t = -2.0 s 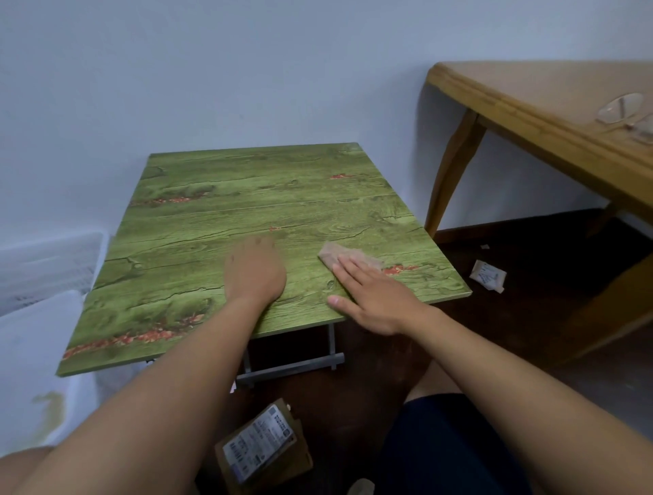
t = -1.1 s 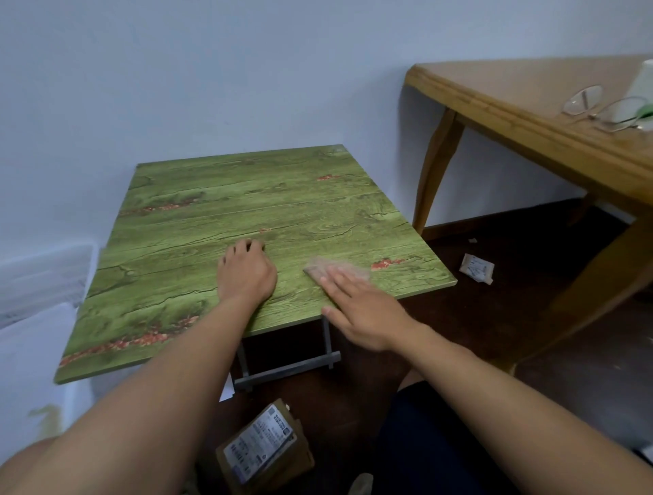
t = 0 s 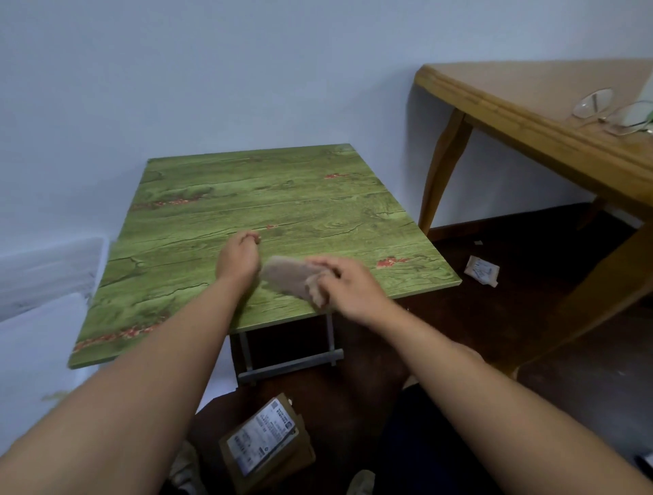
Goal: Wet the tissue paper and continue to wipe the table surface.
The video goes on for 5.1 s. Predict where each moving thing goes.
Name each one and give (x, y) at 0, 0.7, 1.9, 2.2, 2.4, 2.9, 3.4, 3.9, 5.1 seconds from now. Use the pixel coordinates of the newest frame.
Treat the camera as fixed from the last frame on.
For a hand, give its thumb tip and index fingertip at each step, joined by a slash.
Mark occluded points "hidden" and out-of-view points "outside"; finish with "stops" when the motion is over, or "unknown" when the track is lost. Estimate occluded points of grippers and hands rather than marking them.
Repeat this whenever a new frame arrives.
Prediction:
damp brownish tissue: (293, 278) (275, 258) (292, 229) (360, 218) (291, 228) (329, 220) (234, 256) (231, 297) (325, 216)
left hand: (249, 239)/(263, 236) (217, 252)/(218, 240) (229, 242)/(210, 232) (261, 251)/(223, 229) (259, 252)/(225, 230) (221, 246)/(214, 234) (182, 238)/(193, 251) (218, 239)/(209, 229) (235, 250)/(218, 234)
right hand: (320, 276)/(304, 259) (276, 285)/(273, 254) (287, 251)/(288, 225) (346, 230)/(359, 212) (283, 245)/(283, 222) (322, 237)/(329, 216) (238, 285)/(227, 251) (242, 310)/(222, 284) (320, 227)/(317, 207)

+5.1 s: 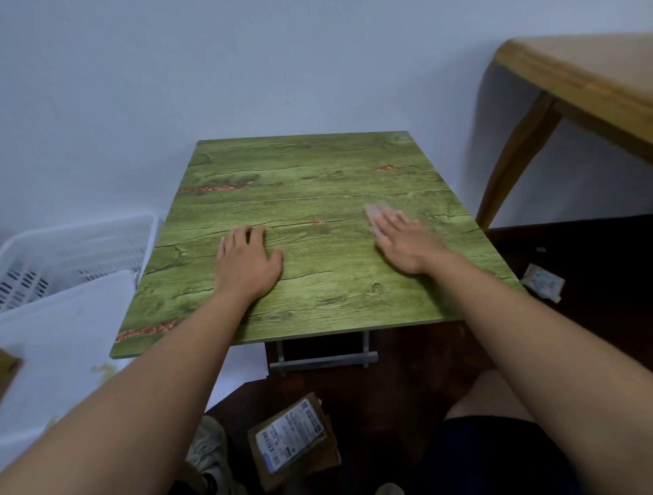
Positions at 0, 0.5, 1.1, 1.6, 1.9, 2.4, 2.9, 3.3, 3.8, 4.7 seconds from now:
damp brownish tissue: (377, 215) (465, 232) (401, 286) (210, 277) (156, 261) (153, 212) (170, 199) (194, 186) (175, 206) (180, 182)
left hand: (278, 246)/(262, 226) (264, 240)/(251, 233) (204, 214)/(239, 231) (110, 251)/(130, 262) (138, 249)/(149, 256) (159, 217)/(173, 223) (128, 197)/(158, 225) (149, 205)/(169, 231) (167, 224)/(167, 228) (136, 203)/(157, 223)
right hand: (372, 228)/(370, 204) (460, 245)/(462, 226) (396, 311)/(397, 276) (215, 314)/(211, 274) (169, 281)/(161, 256) (162, 231)/(157, 215) (181, 213)/(172, 197) (194, 199)/(193, 185) (187, 224)/(179, 209) (176, 197)/(180, 181)

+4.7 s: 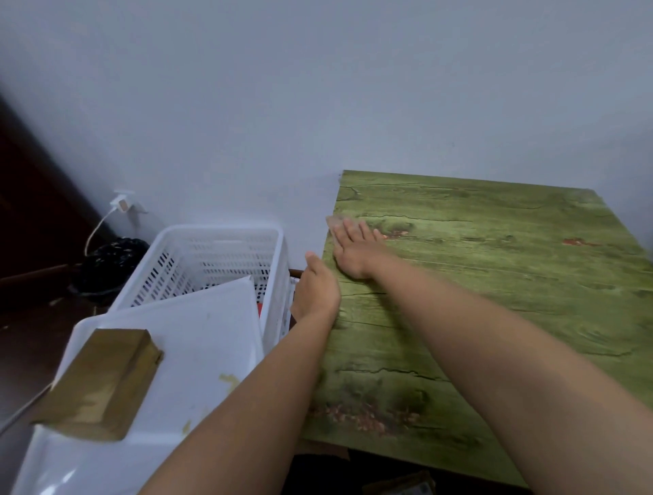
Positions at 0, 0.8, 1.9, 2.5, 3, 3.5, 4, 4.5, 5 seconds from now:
damp brownish tissue: (338, 225) (354, 229) (382, 231) (363, 254) (396, 234) (378, 247) (412, 234) (398, 240) (381, 233)
left hand: (308, 253)/(313, 267) (300, 248)/(319, 272) (332, 250)/(332, 264) (341, 274)/(334, 254) (351, 273)/(358, 248) (369, 260)/(354, 244) stops
right hand: (334, 242)/(335, 221) (352, 246)/(351, 223) (381, 247)/(382, 224) (369, 277)/(361, 253) (392, 252)/(393, 228) (381, 270)/(373, 246) (408, 252)/(406, 229) (392, 263)/(390, 235) (382, 253)/(380, 229)

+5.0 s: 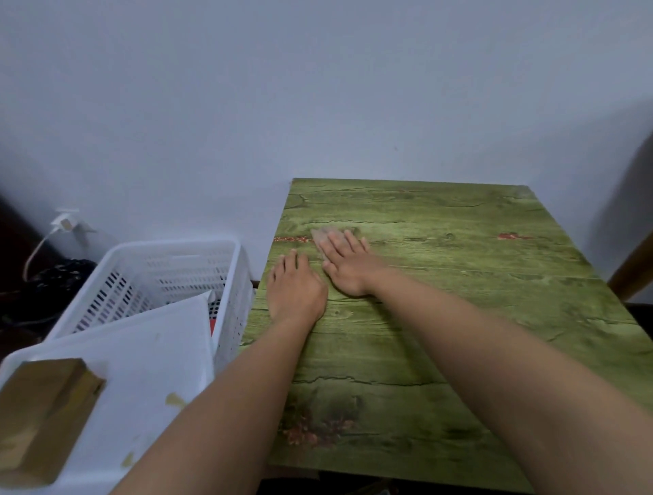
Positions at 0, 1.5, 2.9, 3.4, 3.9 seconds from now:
damp brownish tissue: (323, 239) (345, 246) (367, 239) (462, 244) (374, 248)
left hand: (310, 267)/(301, 250) (307, 252)/(303, 256) (310, 268)/(303, 252) (311, 269)/(302, 253) (314, 260)/(305, 256)
right hand: (324, 260)/(323, 235) (343, 272)/(344, 245) (339, 256)/(357, 232) (431, 257)/(447, 235) (343, 263)/(361, 239)

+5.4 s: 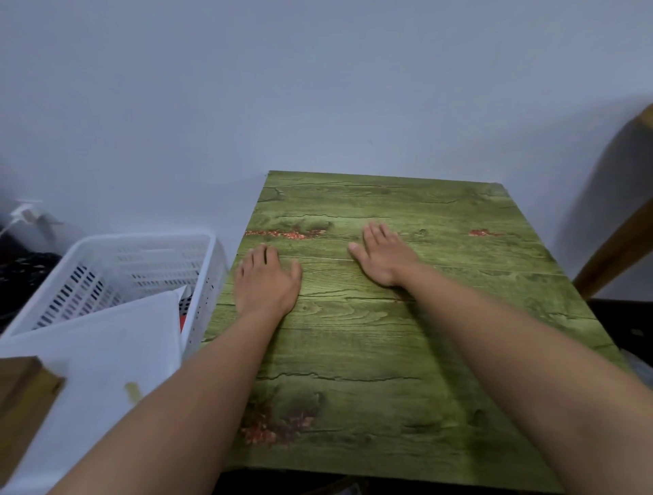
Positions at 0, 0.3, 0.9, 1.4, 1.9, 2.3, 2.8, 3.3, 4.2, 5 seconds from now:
damp brownish tissue: (377, 232) (370, 236) (371, 240) (379, 242) (407, 236) (402, 235) (404, 244) (407, 251) (436, 244) (451, 245)
left hand: (294, 259)/(272, 248) (306, 259)/(272, 246) (317, 261)/(291, 240) (351, 263)/(343, 243) (350, 264)/(344, 245) (350, 263)/(344, 245) (351, 263)/(343, 245) (351, 264)/(344, 245) (362, 264)/(344, 247) (362, 263)/(345, 246)
right hand: (348, 245)/(365, 223) (347, 254)/(356, 227) (353, 262)/(358, 234) (362, 264)/(364, 236) (388, 248)/(392, 224) (383, 247)/(389, 224) (381, 265)/(387, 237) (388, 270)/(390, 241) (409, 259)/(419, 234) (425, 257)/(432, 233)

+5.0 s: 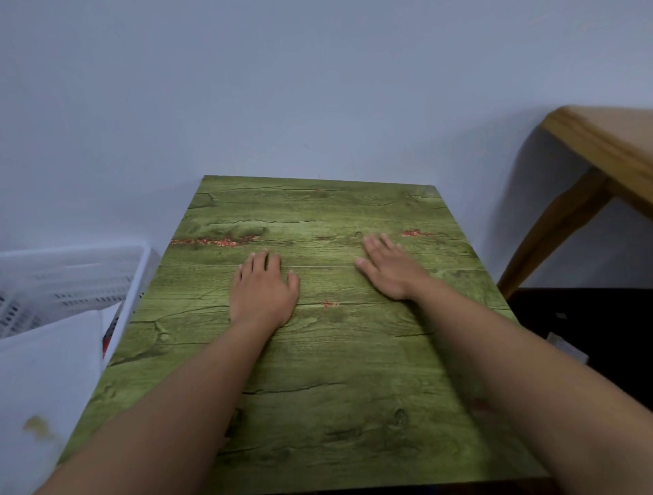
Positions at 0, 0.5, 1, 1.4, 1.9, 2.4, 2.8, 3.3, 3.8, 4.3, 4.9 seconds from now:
damp brownish tissue: (381, 246) (404, 241) (411, 244) (426, 242) (414, 249) (422, 250) (437, 249) (439, 249) (447, 252) (429, 243) (411, 234)
right hand: (355, 259)/(364, 235) (377, 250)/(391, 230) (373, 248)/(397, 233) (390, 244)/(413, 231) (380, 253)/(404, 238) (390, 256)/(407, 237) (397, 244)/(428, 237) (404, 246)/(429, 236) (411, 248)/(440, 239) (390, 239)/(421, 230) (382, 243)/(397, 224)

